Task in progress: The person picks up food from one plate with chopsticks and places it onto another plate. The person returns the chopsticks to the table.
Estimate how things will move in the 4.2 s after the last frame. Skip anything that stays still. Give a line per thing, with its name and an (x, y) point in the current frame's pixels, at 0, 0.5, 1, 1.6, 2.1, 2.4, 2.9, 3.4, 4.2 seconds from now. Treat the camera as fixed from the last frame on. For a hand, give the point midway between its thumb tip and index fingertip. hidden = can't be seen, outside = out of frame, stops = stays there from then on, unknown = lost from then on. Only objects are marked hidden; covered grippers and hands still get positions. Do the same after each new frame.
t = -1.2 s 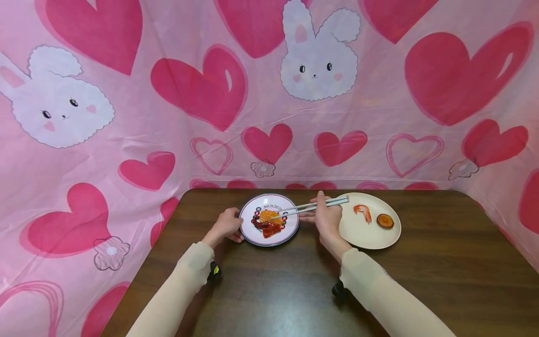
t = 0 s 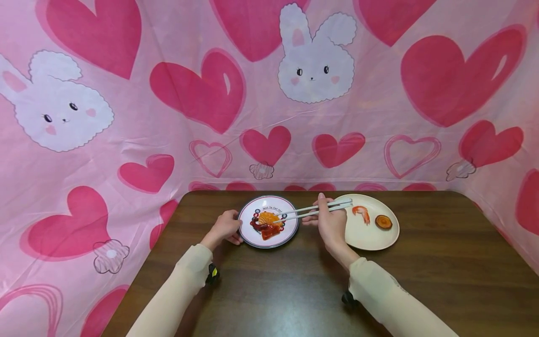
pair of pale chopsticks: (314, 211) (320, 212) (330, 212) (342, 214) (352, 213) (360, 211) (374, 211) (387, 214) (400, 212)
right hand: (318, 200) (324, 201) (334, 202) (347, 203) (357, 202) (364, 201) (378, 200) (391, 204) (404, 202)

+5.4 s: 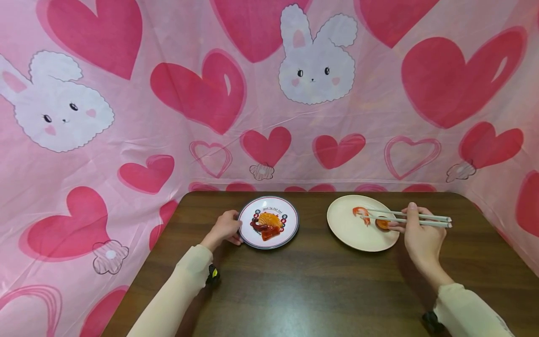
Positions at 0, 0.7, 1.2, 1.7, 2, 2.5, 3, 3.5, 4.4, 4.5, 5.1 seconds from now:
orange and white shrimp: (362, 212) (363, 213) (363, 214) (361, 215) (359, 215) (359, 215) (358, 215) (356, 217) (354, 218) stops

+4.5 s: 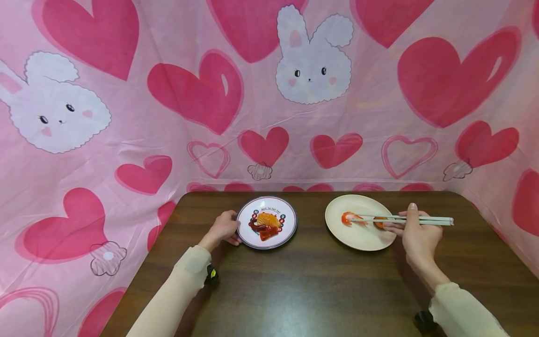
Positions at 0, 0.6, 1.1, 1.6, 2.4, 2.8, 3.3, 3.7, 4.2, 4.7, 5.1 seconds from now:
pair of pale chopsticks: (402, 219) (400, 219) (399, 219) (396, 220) (388, 217) (383, 216) (376, 215) (371, 212) (359, 209) (345, 207) (336, 208)
orange and white shrimp: (351, 217) (348, 218) (346, 218) (342, 218) (334, 216) (331, 215) (325, 213) (319, 212) (310, 212) (300, 212) (294, 214)
right hand: (410, 209) (408, 209) (406, 209) (404, 209) (397, 206) (392, 205) (385, 203) (379, 200) (367, 199) (353, 196) (343, 195)

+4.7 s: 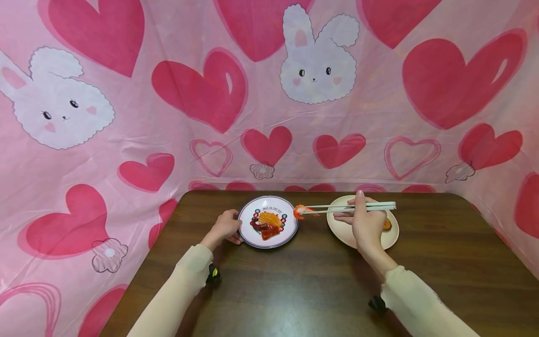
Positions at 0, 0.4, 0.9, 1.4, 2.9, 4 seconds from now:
pair of pale chopsticks: (348, 208) (339, 208) (329, 207) (324, 209) (312, 203) (310, 203)
orange and white shrimp: (302, 212) (296, 214) (289, 220) (286, 227) (284, 228) (281, 227)
right hand: (356, 197) (346, 196) (334, 196) (328, 196) (313, 192) (310, 193)

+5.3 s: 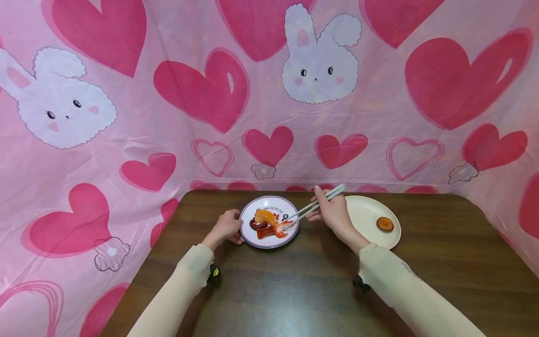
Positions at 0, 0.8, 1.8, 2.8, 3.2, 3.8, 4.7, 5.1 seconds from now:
pair of pale chopsticks: (315, 205) (318, 205) (332, 209) (356, 219) (366, 221) (378, 224) (393, 229) (404, 232)
right hand: (314, 195) (316, 194) (331, 199) (357, 211) (367, 212) (378, 215) (396, 221) (406, 222)

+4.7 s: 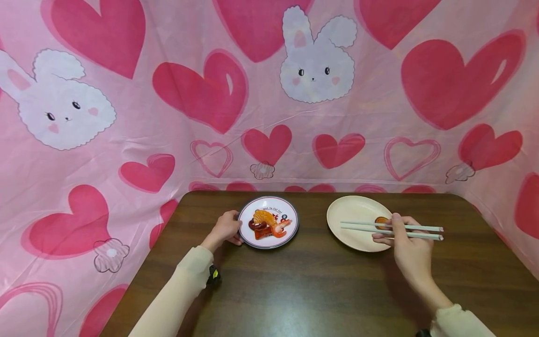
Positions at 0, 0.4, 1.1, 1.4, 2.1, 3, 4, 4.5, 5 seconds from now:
pair of pale chopsticks: (391, 228) (402, 231) (425, 234) (428, 235) (434, 236) (432, 233) (429, 230) (432, 228) (435, 229)
right hand: (394, 220) (403, 221) (426, 223) (431, 223) (437, 223) (436, 221) (433, 218) (439, 216) (443, 218)

